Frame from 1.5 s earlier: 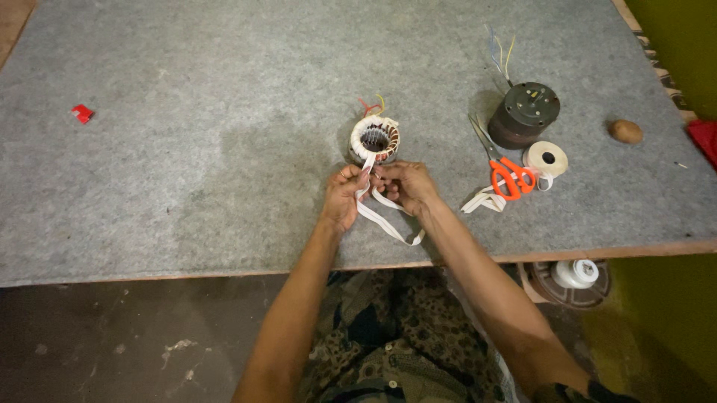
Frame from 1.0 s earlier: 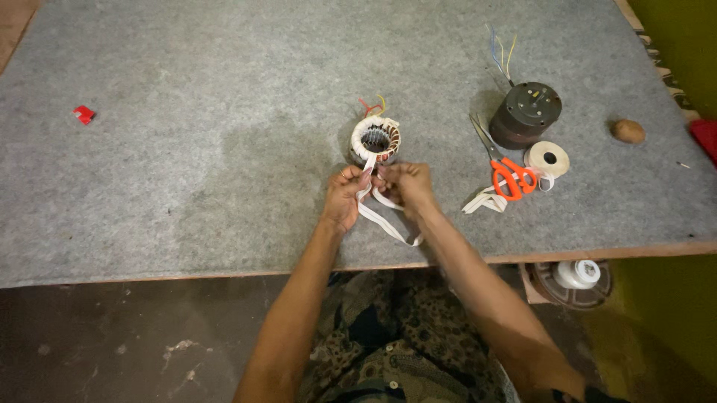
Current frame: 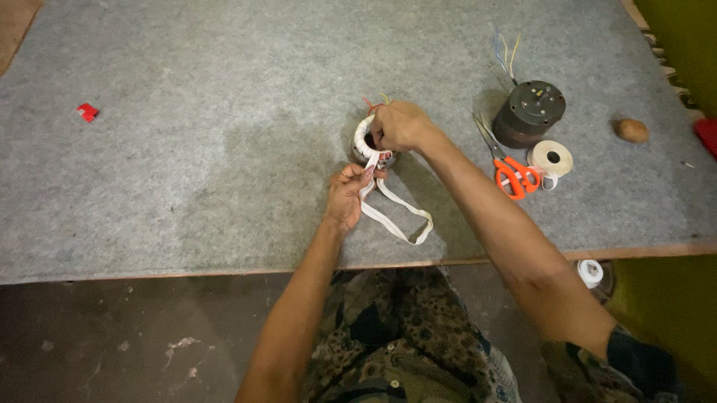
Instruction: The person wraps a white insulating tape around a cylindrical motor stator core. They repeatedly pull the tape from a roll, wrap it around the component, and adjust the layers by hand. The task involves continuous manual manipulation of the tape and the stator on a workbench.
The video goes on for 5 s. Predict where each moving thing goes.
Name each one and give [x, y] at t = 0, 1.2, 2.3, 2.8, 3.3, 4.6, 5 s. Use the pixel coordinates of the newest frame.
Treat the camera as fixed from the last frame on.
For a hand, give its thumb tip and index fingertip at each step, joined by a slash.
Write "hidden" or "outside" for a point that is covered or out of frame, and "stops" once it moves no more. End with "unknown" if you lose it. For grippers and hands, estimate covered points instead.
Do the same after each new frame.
white cloth tape strip: [391, 226] [391, 226] [400, 99] [379, 180] [379, 174] [380, 153] [382, 158]
left hand: [369, 173]/[368, 174] [375, 179]/[374, 179] [373, 181]/[372, 182] [373, 176]/[372, 178] [376, 175]/[376, 176] [381, 180]/[384, 175] [382, 178]/[384, 174]
right hand: [385, 145]/[381, 143] [375, 133]/[379, 127] outside [388, 144]/[376, 137] [381, 136]/[382, 132] [378, 134]/[391, 131] [373, 143]/[383, 136]

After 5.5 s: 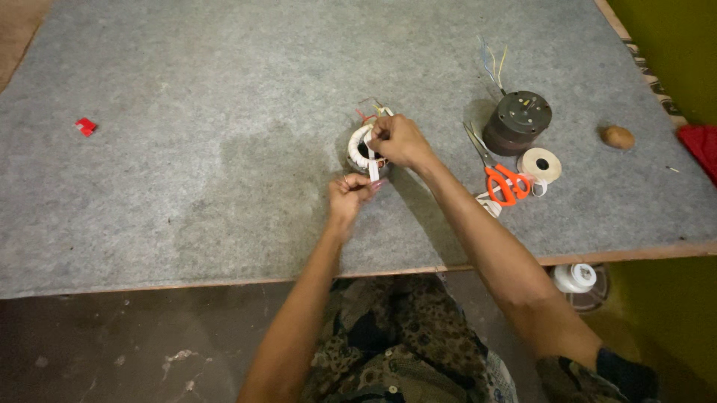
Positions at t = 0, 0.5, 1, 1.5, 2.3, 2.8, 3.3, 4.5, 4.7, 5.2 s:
white cloth tape strip: [373, 166] [373, 166] [372, 164] [371, 164] [370, 149] [375, 141] [368, 129] [374, 131] [368, 118] [367, 130]
left hand: [373, 190]/[373, 186] [371, 188]/[371, 184] [373, 185]/[373, 178] [371, 183]/[371, 178] [371, 178]/[362, 178] [368, 175]/[365, 173] [361, 175]/[359, 170] [378, 125]/[372, 124] [386, 153]/[368, 109] [386, 174]/[360, 116]
right hand: [373, 145]/[376, 144] [370, 145]/[375, 144] [375, 147]/[375, 143] [366, 157]/[377, 146] [364, 132]/[372, 127] [366, 115]/[370, 120] [358, 108]/[368, 108] [368, 146]/[371, 144] [368, 138]/[369, 135] [363, 132]/[374, 140]

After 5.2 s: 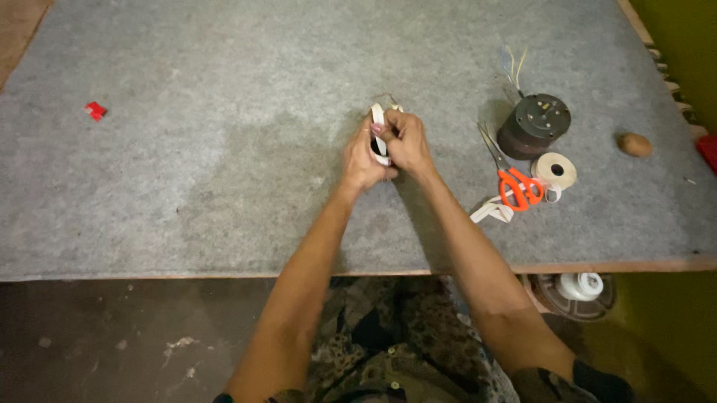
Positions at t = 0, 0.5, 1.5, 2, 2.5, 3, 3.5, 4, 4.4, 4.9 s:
white cloth tape strip: [379, 125] [380, 126] [378, 120] [381, 120] [379, 114] [385, 132] [385, 127] [397, 119] [414, 152] [437, 185]
left hand: [395, 171]/[371, 111] [396, 173]/[368, 108] [393, 175]/[369, 107] [394, 177]/[370, 106] [398, 184]/[361, 98] [384, 156]/[369, 135] [393, 145]/[389, 143] [389, 141]/[384, 140] [382, 141]/[381, 135] [384, 141]/[380, 134]
right hand: [374, 128]/[385, 136] [375, 122]/[385, 130] [376, 119]/[385, 127] [378, 117]/[388, 128] [377, 122]/[390, 133] [381, 120]/[383, 126] [383, 120]/[382, 122] [399, 113]/[398, 108] [437, 179]/[429, 167] [490, 260]/[479, 247]

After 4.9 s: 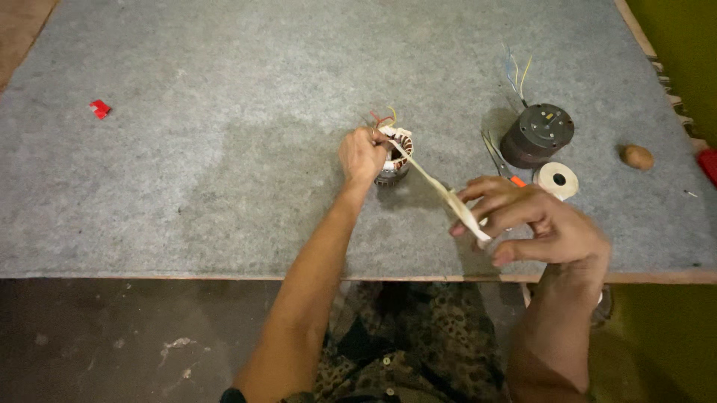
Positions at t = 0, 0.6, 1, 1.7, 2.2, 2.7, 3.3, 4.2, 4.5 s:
white cloth tape strip: [443, 190] [415, 204] [418, 198] [427, 164] [430, 151] [439, 146] [432, 159] [414, 149] [415, 148]
right hand: [496, 269]/[485, 255] [413, 162]/[412, 169] [412, 171]/[414, 170] [433, 181]/[432, 175] [429, 155]/[430, 152] [454, 129]/[460, 133] [472, 154]/[476, 149] [425, 185]/[426, 183] [413, 188]/[416, 185]

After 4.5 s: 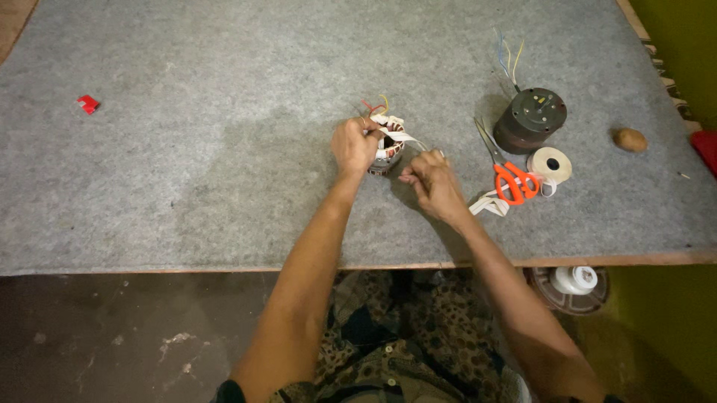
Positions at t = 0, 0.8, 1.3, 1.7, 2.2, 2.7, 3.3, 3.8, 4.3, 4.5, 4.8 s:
right hand: [407, 180]/[410, 176] [406, 173]/[408, 172] [405, 170]/[409, 170] [405, 169]/[407, 168] [405, 167]/[409, 167] [397, 175]/[402, 173] [402, 175]/[402, 173] [387, 183]/[401, 170] [396, 169]/[397, 168] [397, 170]/[399, 171] [397, 170]/[399, 174]

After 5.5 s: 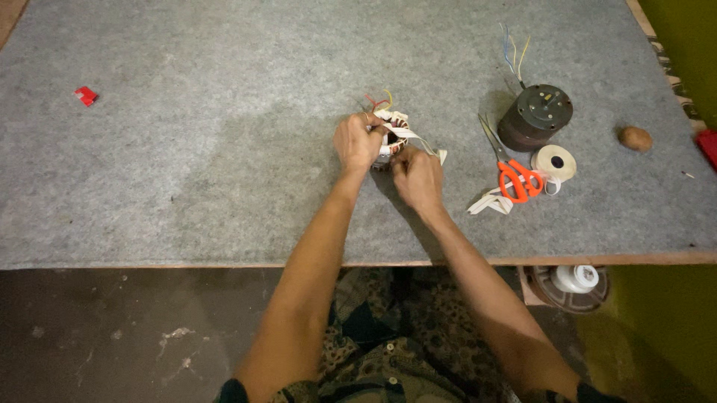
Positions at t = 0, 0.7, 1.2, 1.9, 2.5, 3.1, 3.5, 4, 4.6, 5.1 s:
right hand: [399, 162]/[396, 160] [392, 185]/[408, 165] [406, 170]/[411, 171] [401, 167]/[406, 173] [385, 172]/[399, 170] [394, 165]/[400, 171] [391, 165]/[399, 169] [396, 161]/[400, 165] stops

